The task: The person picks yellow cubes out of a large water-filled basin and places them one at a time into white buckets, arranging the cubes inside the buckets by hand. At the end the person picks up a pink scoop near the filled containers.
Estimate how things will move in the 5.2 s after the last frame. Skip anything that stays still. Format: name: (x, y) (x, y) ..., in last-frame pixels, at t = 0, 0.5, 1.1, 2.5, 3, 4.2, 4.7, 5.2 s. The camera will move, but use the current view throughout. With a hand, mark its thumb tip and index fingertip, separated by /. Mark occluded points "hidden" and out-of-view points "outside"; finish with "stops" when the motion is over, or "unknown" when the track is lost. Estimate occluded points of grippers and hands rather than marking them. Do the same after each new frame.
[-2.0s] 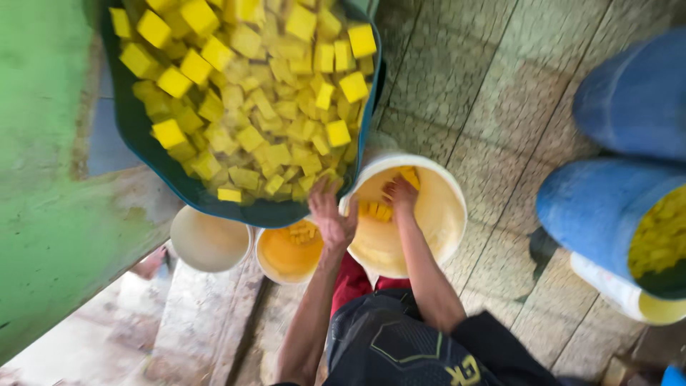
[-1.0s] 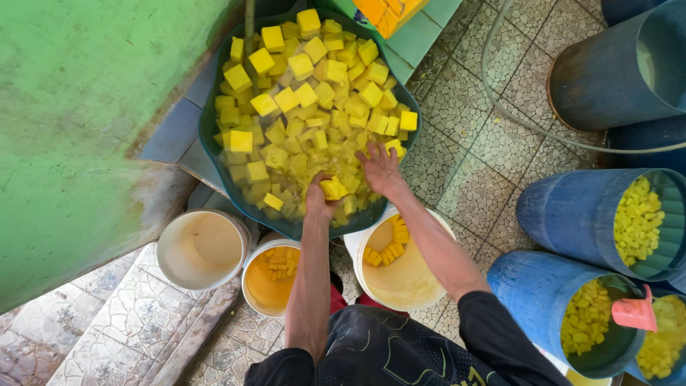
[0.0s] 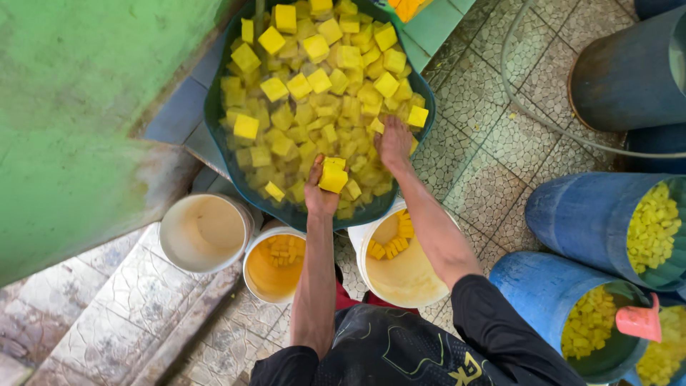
stack of yellow cubes: (333, 176) (365, 208) (394, 240) hidden hidden hidden hidden hidden
stack of yellow cubes: hidden hidden hidden hidden hidden hidden (338, 177) (340, 192)
left hand: (315, 161)/(322, 151) (328, 207)/(344, 179) (392, 243)/(377, 240) (375, 247)/(358, 243) (399, 239)/(382, 241) (351, 161)/(338, 165) (330, 172)/(318, 179) (327, 203)/(321, 196)
right hand: (372, 130)/(382, 111) (361, 219)/(373, 174) (379, 233)/(379, 222) (351, 239)/(350, 231) (354, 233)/(349, 226) (351, 148)/(336, 144) (333, 156)/(322, 150) (322, 165)/(320, 163)

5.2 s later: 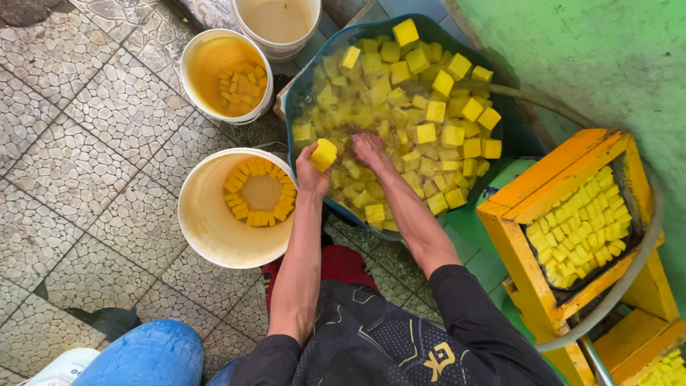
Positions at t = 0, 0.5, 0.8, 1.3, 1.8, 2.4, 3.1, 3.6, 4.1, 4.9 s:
stack of yellow cubes: (323, 154) (348, 153) (338, 153) (360, 152) (330, 149) (290, 178) (249, 195) (252, 186) stops
left hand: (313, 139)/(321, 135) (329, 130)/(343, 131) (325, 138)/(339, 130) (341, 130)/(350, 125) (317, 137)/(327, 131) (253, 171)/(280, 157) (175, 238)/(169, 222) (209, 221)/(206, 207) (322, 135)/(323, 117) (376, 130)/(384, 136)
right hand: (351, 141)/(351, 140) (359, 145)/(369, 136) (407, 133)/(427, 116) (380, 145)/(383, 137) (348, 188)/(358, 178) (286, 198)/(308, 163) (232, 180)/(249, 168) (243, 182)/(250, 169) (381, 167)/(389, 141) (430, 118)/(447, 116)

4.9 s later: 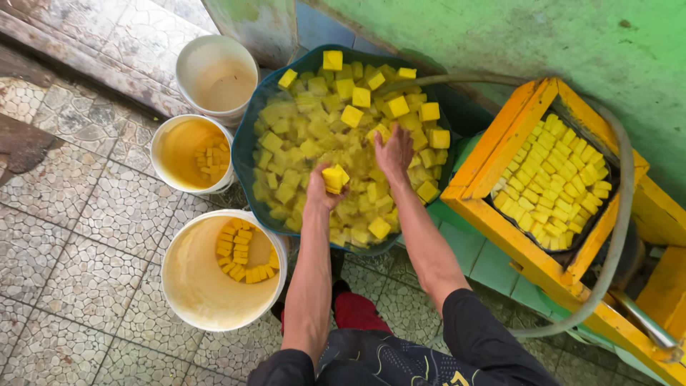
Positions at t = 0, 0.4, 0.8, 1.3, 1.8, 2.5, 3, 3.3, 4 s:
stack of yellow cubes: (334, 178) (334, 164) (305, 174) (295, 180) (236, 246) (249, 264) (252, 253) (252, 253) hidden
left hand: (328, 158)/(337, 161) (317, 148)/(325, 143) (289, 162)/(307, 157) (270, 182)/(283, 166) (207, 238)/(226, 215) (174, 330)/(166, 315) (294, 214)/(279, 194) (311, 188)/(299, 169) (288, 192)/(298, 189)
right hand: (369, 131)/(386, 123) (343, 148)/(349, 135) (348, 94)/(359, 81) (301, 177)/(292, 156) (217, 245)/(221, 223) (238, 263)/(249, 238) (340, 198)/(348, 186) (366, 192)/(377, 176) (298, 217)/(311, 188)

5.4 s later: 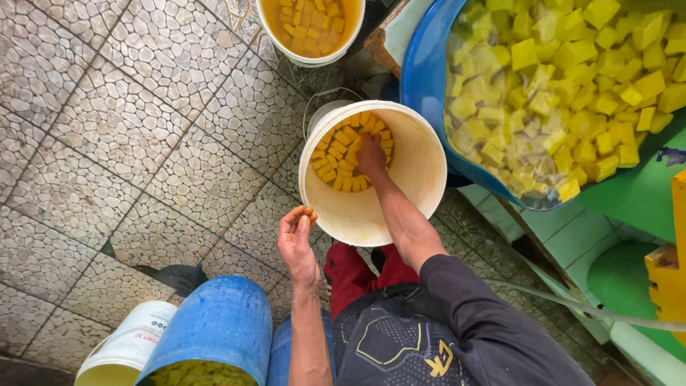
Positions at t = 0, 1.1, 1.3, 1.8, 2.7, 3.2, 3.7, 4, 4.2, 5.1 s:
stack of yellow cubes: hidden hidden hidden hidden (513, 153) (507, 133) (520, 126) (514, 129) (495, 136) (375, 153)
left hand: (304, 219)/(302, 209) (309, 203)/(307, 194) (376, 173)/(372, 162) (486, 146)/(486, 136) (512, 132)/(520, 131) (506, 113)/(512, 107) (494, 98)/(516, 95) (498, 106)/(512, 91) (472, 114)/(496, 98) (288, 220)/(283, 208)
right hand: (354, 148)/(360, 127) (354, 134)/(353, 119) (439, 140)/(437, 126) (528, 178)/(544, 157) (581, 130)/(608, 107) (590, 122)/(605, 106) (516, 156)/(538, 134) (517, 157)/(545, 122) (508, 144)/(554, 98) (356, 149)/(379, 124)

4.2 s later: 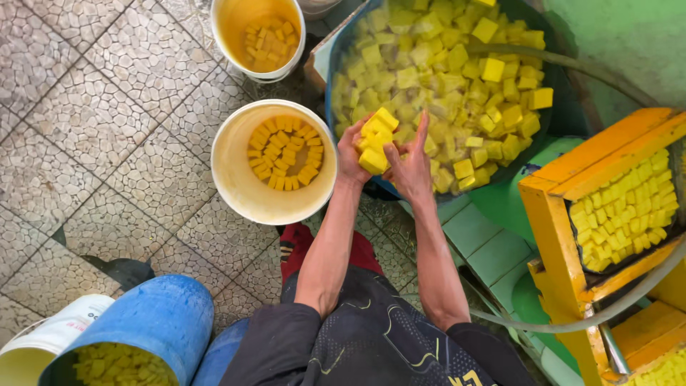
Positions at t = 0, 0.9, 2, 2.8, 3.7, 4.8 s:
stack of yellow cubes: (376, 140) (306, 159) hidden hidden hidden hidden
left hand: (357, 121)/(378, 111) (204, 199)/(202, 189) (210, 211)/(211, 202) (203, 215)/(206, 207) (296, 158)/(273, 155) (274, 148)/(263, 157)
right hand: (382, 146)/(421, 114) (289, 154)/(312, 135) (281, 165)/(287, 170) (285, 133)/(290, 136) (418, 101)/(439, 101) (240, 155)/(238, 148)

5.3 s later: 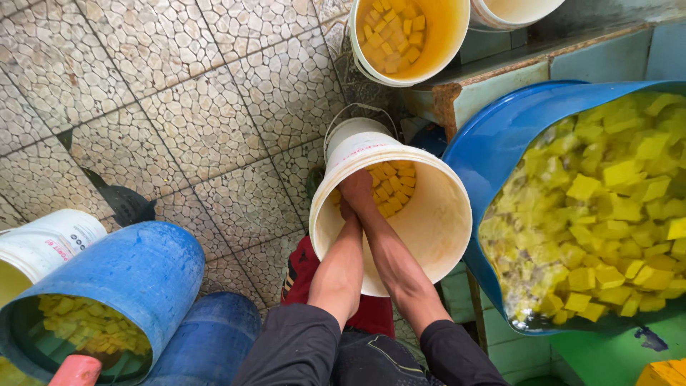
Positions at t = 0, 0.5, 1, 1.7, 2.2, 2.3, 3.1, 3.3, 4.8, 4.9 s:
stack of yellow cubes: hidden hidden hidden hidden hidden hidden hidden (520, 243) (566, 222) (576, 231)
handful of yellow cubes: hidden hidden hidden hidden hidden hidden hidden (570, 274) (636, 263) (619, 266)
left hand: (360, 183)/(337, 178) (355, 171)/(325, 157) (354, 169)/(322, 157) (376, 164)/(348, 144) (510, 269)/(513, 249) (512, 277)/(512, 257) (497, 271)/(495, 251) (543, 228)/(531, 230) (575, 200)/(588, 202) (576, 200)/(598, 212)
right hand: (325, 168)/(331, 160) (359, 168)/(360, 162) (432, 233)/(436, 227) (410, 231)/(416, 226) (576, 298)/(585, 298) (568, 300)/(576, 299) (540, 261)/(553, 254) (565, 272)/(575, 265) (643, 259)/(644, 249) (614, 263)/(619, 249)

